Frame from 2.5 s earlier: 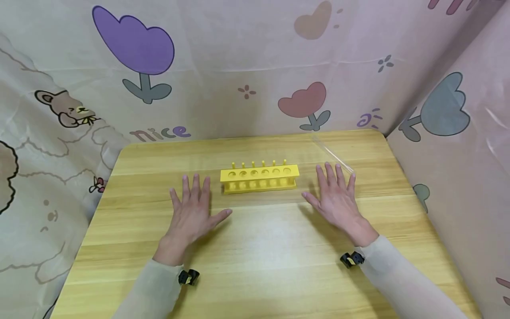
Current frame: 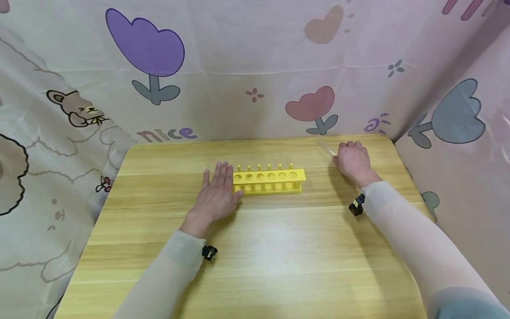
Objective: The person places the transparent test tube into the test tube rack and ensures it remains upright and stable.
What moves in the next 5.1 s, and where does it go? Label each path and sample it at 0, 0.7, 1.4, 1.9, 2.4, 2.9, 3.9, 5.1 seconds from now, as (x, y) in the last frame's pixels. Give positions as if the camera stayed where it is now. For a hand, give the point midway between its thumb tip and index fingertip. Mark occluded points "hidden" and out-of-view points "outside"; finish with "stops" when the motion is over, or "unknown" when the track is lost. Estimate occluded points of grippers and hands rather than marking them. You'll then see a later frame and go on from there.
transparent test tube: (335, 156) (334, 153) (325, 146) (326, 142) (326, 147) (324, 148) (300, 153) (289, 167)
right hand: (336, 155) (337, 157) (330, 153) (321, 147) (321, 153) (318, 154) (291, 156) (280, 170)

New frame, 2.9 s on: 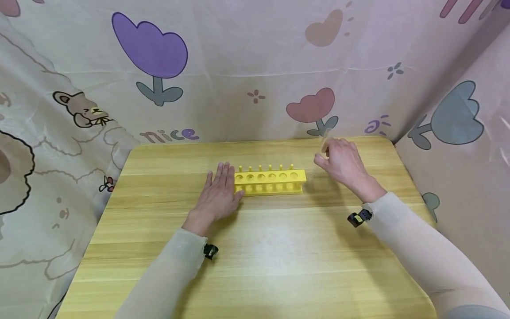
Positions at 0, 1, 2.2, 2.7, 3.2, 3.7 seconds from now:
transparent test tube: (324, 148) (300, 153) (290, 167) stops
right hand: (318, 155) (292, 157) (281, 171) stops

